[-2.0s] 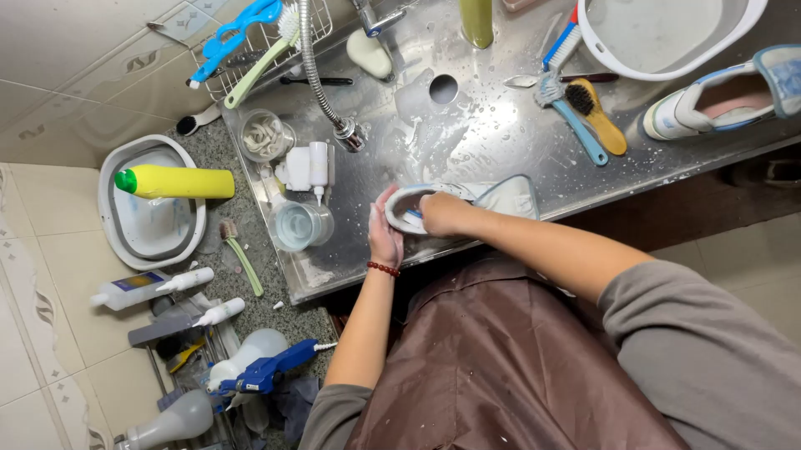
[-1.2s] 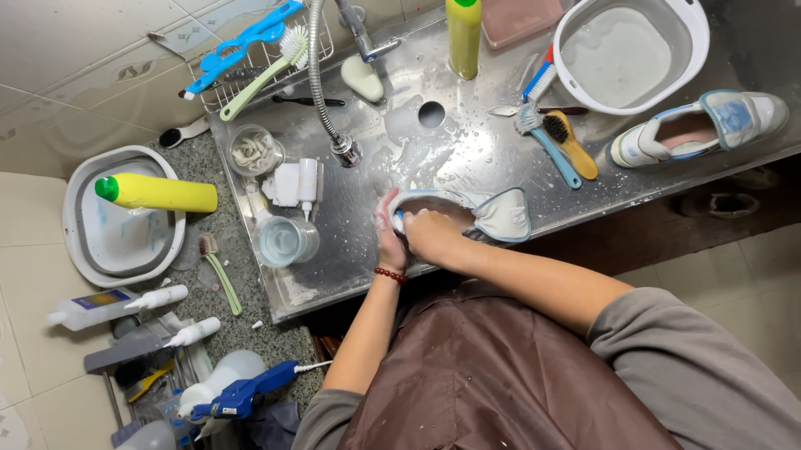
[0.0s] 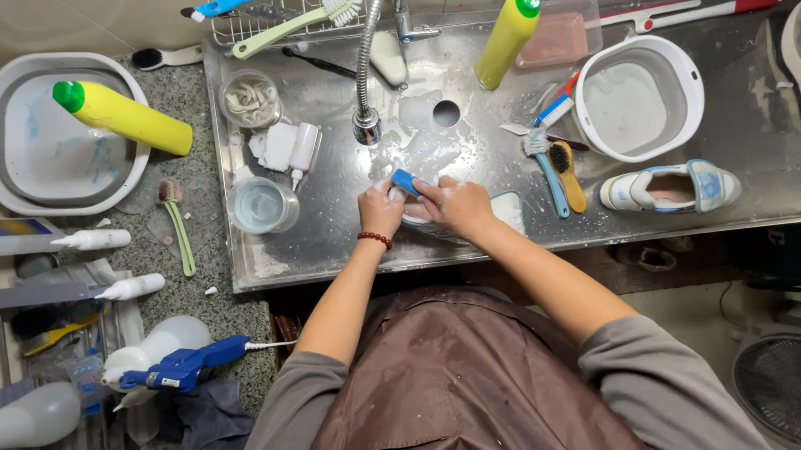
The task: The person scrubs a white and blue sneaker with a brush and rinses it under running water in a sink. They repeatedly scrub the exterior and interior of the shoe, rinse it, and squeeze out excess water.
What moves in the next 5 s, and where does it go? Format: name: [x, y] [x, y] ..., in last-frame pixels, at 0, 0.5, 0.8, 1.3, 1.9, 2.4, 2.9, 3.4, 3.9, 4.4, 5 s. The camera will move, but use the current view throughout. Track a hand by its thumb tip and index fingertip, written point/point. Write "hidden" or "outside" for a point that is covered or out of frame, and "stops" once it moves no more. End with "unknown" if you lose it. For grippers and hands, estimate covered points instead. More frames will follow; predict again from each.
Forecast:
white and blue sneaker: [453, 222] [445, 214] [439, 214] [446, 204] [405, 184] [404, 198] [407, 207] [401, 208] [365, 175] [373, 176] [421, 195]
red and blue scrub brush: [411, 185] [431, 183] [428, 185] [488, 153] [489, 172] [461, 150] [439, 152] [435, 170] [419, 168] stops
chrome faucet lever: [422, 34] [422, 34] [422, 34] [422, 34] [422, 34] [422, 34] [422, 34] [422, 34] [422, 34] [391, 26] [400, 31]
left hand: [400, 187]/[398, 183] [404, 191]/[396, 185] [402, 190]/[396, 185] [420, 159]/[408, 149] [434, 167]/[430, 140] [445, 189]/[446, 148] [448, 206]/[466, 171] [439, 210]/[460, 181] [388, 205]/[414, 193] [371, 184]/[341, 184] [374, 163]/[364, 158]
right hand: [428, 197]/[423, 186] [453, 196]/[446, 185] [453, 196]/[445, 185] [494, 167]/[494, 149] [475, 187]/[476, 173] [460, 178]/[459, 154] [464, 163]/[456, 148] [470, 175]/[461, 162] [425, 104]/[441, 76] [397, 48]/[407, 14] [458, 192]/[449, 176]

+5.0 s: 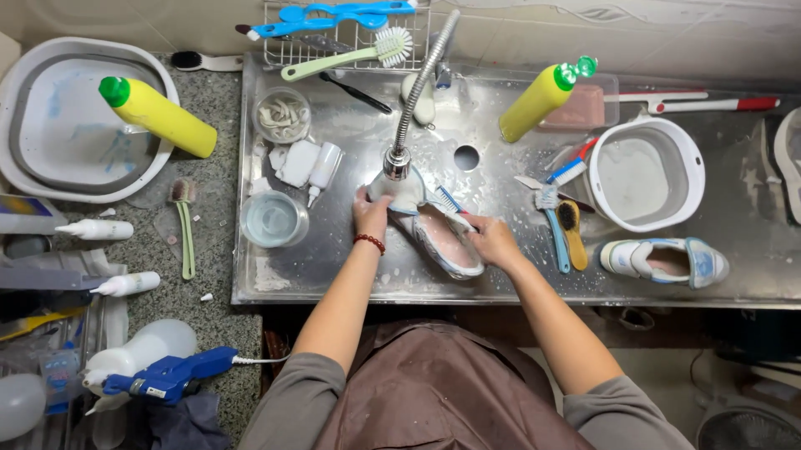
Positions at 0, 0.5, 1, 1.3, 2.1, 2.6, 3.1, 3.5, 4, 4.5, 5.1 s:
white and blue sneaker: [432, 231] [437, 246] [423, 238] [418, 235] [419, 236] [400, 229] [414, 235] [420, 235] [419, 237] [424, 229] [428, 227]
left hand: [392, 194]/[382, 187] [396, 195]/[399, 187] [378, 185]/[380, 179] [379, 190]/[381, 191] [378, 197]/[381, 193] [373, 194]/[371, 191] [385, 194]/[382, 176] [382, 200]/[376, 183] [387, 187]/[390, 180] [400, 169]/[392, 158] [394, 164]/[393, 166]
right hand: [468, 234]/[461, 218] [472, 244]/[459, 228] [459, 234]/[450, 218] [452, 226]/[444, 209] [411, 202]/[414, 194] [380, 160]/[377, 159] [417, 189]/[413, 181] [436, 216]/[436, 218] [444, 217]/[440, 213] [449, 221]/[453, 210] [453, 216]/[452, 203]

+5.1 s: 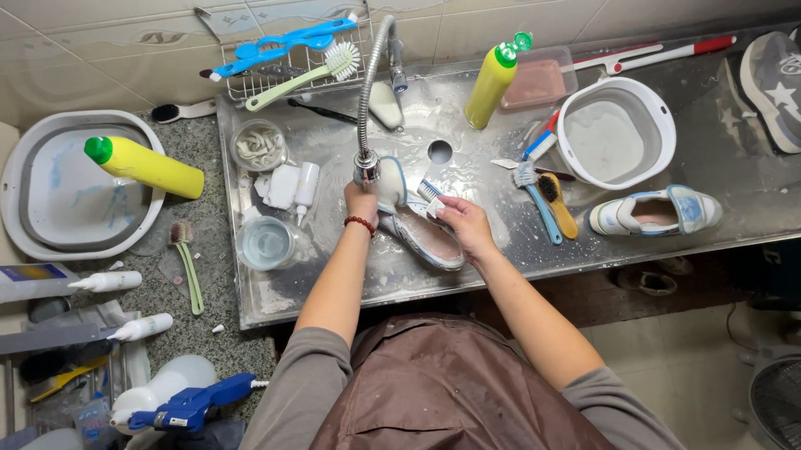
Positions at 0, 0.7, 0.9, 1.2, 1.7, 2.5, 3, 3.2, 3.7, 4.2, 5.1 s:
white and blue sneaker: [419, 228] [414, 232] [412, 237] stops
left hand: [376, 173]/[377, 175] [377, 195]/[377, 182] [388, 198]/[383, 191] [375, 192]/[384, 195] [376, 194]/[387, 201] [381, 208]/[381, 201] [380, 208]/[379, 203] [383, 209]/[380, 202] [380, 207]/[376, 200] [376, 206]/[375, 199] [367, 192]/[366, 190]
right hand: [439, 212]/[436, 200] [434, 214]/[432, 210] [426, 211]/[425, 208] [413, 205]/[413, 200] [391, 205]/[395, 201] [384, 206]/[387, 192] [385, 208]/[384, 187] [386, 210]/[385, 191] [389, 205]/[388, 193] [383, 215]/[388, 198] [416, 198]/[413, 196]

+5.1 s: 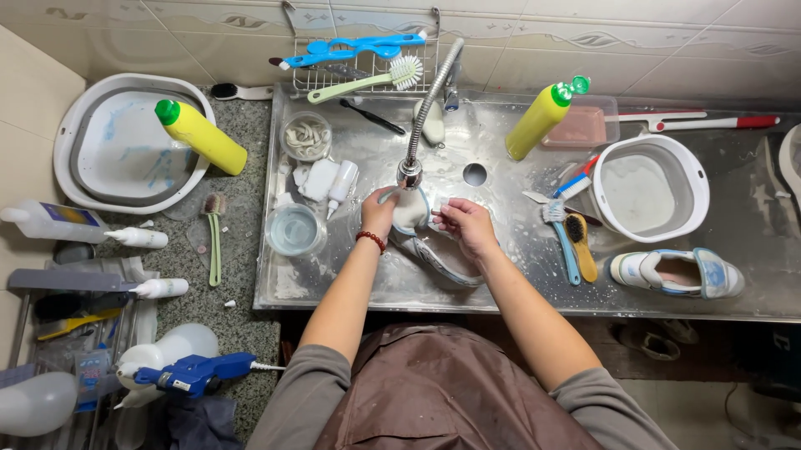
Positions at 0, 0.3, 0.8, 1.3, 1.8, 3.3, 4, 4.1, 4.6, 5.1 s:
small white tag: hidden hidden hidden [411, 199] [411, 205] hidden [243, 405] [238, 406] hidden hidden
left hand: [398, 193]/[396, 192] [389, 203]/[386, 195] [405, 180]/[411, 184] [404, 188]/[406, 190] [400, 205]/[402, 199] [449, 201]/[444, 200] [234, 413]/[234, 413] [231, 413]/[241, 411] [273, 355]/[277, 355] [406, 199]/[407, 196]
right hand: [446, 207]/[442, 205] [437, 207]/[433, 206] [413, 181]/[408, 183] [423, 185]/[416, 184] [420, 207]/[416, 208] [462, 228]/[471, 206] [446, 228]/[446, 218] [443, 229]/[443, 220] [422, 237]/[428, 209] [433, 189]/[424, 180]

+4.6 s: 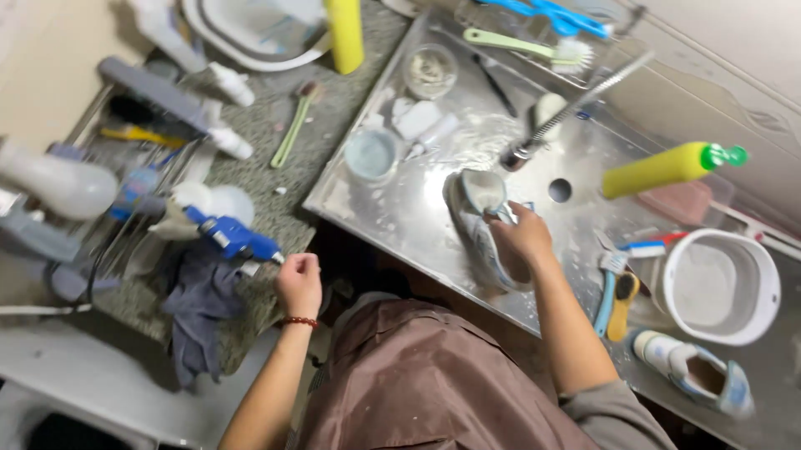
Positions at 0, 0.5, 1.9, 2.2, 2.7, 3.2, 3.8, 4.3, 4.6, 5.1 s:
white and blue sneaker: [488, 231] [501, 242] [489, 235] [490, 233] [499, 240] [479, 225] [488, 230] [489, 205] [507, 187] [504, 172]
left hand: [310, 255]/[313, 257] [495, 181]/[495, 179] [496, 181]/[500, 180] [508, 171]/[517, 178] [502, 160]/[509, 166] [471, 173]/[468, 150] [495, 163]/[494, 152] [503, 143]/[484, 135] [501, 183]/[497, 153] [505, 161]/[499, 141]
right hand: [493, 224]/[510, 202] [533, 185]/[528, 172] [518, 176]/[509, 176] [523, 169]/[509, 175] [517, 233]/[516, 218] [501, 222]/[498, 212] [508, 202]/[509, 203] [516, 206]/[508, 201] [536, 191]/[526, 175] [503, 192]/[499, 190]

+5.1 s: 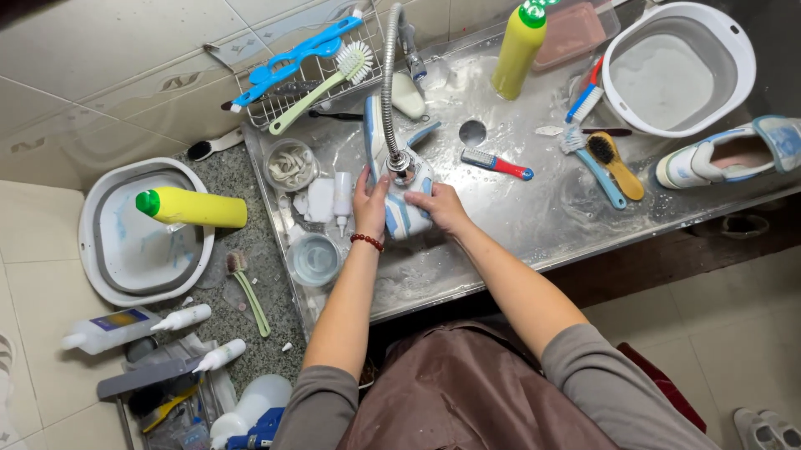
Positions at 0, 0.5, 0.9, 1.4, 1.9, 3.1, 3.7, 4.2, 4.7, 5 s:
white and blue sneaker: [398, 179] [394, 187] [395, 214] [392, 225] [394, 230] [418, 220] [435, 230] [427, 232] [427, 236] [432, 241]
left hand: [384, 176]/[371, 163] [383, 186]/[366, 177] [392, 230]/[358, 209] [403, 258]/[372, 227] [407, 263]/[366, 227] [422, 234]/[388, 222] [415, 204]/[412, 191] [396, 194]/[400, 185] [391, 195]/[398, 188] [404, 210]/[401, 191]
right hand: [408, 196]/[408, 194] [408, 192]/[402, 192] [412, 171]/[395, 179] [423, 176]/[406, 173] [427, 177]/[413, 160] [428, 183]/[420, 183] [427, 184]/[413, 184] [422, 187]/[414, 183] [427, 193]/[420, 179] [433, 193]/[427, 177]

